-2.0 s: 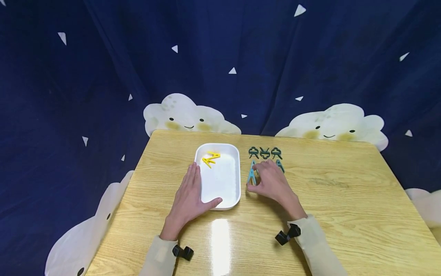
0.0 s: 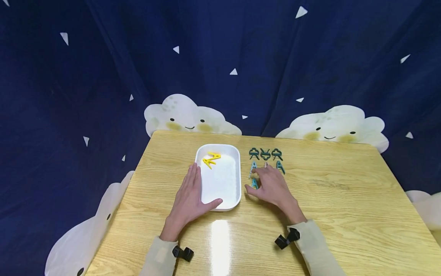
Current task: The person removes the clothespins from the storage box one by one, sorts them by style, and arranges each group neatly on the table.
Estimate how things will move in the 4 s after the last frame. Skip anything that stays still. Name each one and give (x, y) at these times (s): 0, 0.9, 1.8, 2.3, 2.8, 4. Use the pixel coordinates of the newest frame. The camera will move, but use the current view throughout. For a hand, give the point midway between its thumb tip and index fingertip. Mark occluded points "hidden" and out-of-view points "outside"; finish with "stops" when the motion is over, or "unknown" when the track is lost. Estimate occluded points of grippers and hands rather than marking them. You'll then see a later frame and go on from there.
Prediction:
yellow clothespin: (215, 156) (215, 156) (212, 158) (214, 169) stops
right hand: (251, 179) (218, 176) (216, 166) (216, 169) (218, 170) (219, 177)

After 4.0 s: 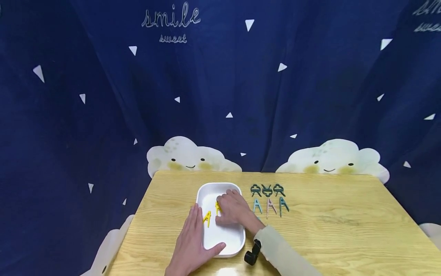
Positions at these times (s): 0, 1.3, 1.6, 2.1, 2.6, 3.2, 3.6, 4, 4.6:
yellow clothespin: (218, 208) (218, 207) (218, 208) (225, 209) (237, 208) (256, 212) (269, 219) (274, 221) (274, 222)
right hand: (221, 213) (221, 213) (219, 211) (225, 211) (238, 208) (256, 212) (270, 219) (275, 223) (274, 221)

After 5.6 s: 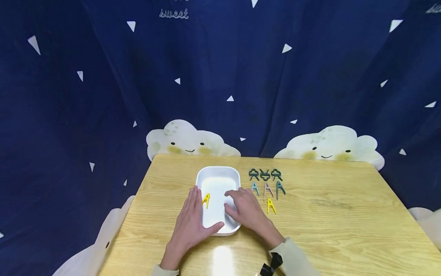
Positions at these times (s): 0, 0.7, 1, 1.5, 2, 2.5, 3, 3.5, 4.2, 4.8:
yellow clothespin: (207, 199) (207, 199) (207, 201) (210, 202) (211, 201) (210, 204) (211, 203) (212, 203) (211, 205) (221, 202)
right hand: (227, 200) (210, 198) (210, 200) (215, 202) (213, 203) (213, 200) (211, 204) (214, 207) (211, 206) (220, 203)

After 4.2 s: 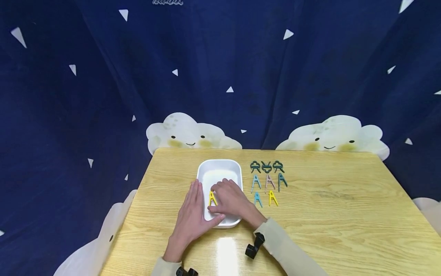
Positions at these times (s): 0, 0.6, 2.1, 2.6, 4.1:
yellow clothespin: (212, 199) (222, 195) (276, 193) (285, 195) (286, 198)
right hand: (212, 200) (221, 197) (274, 192) (284, 195) (283, 195)

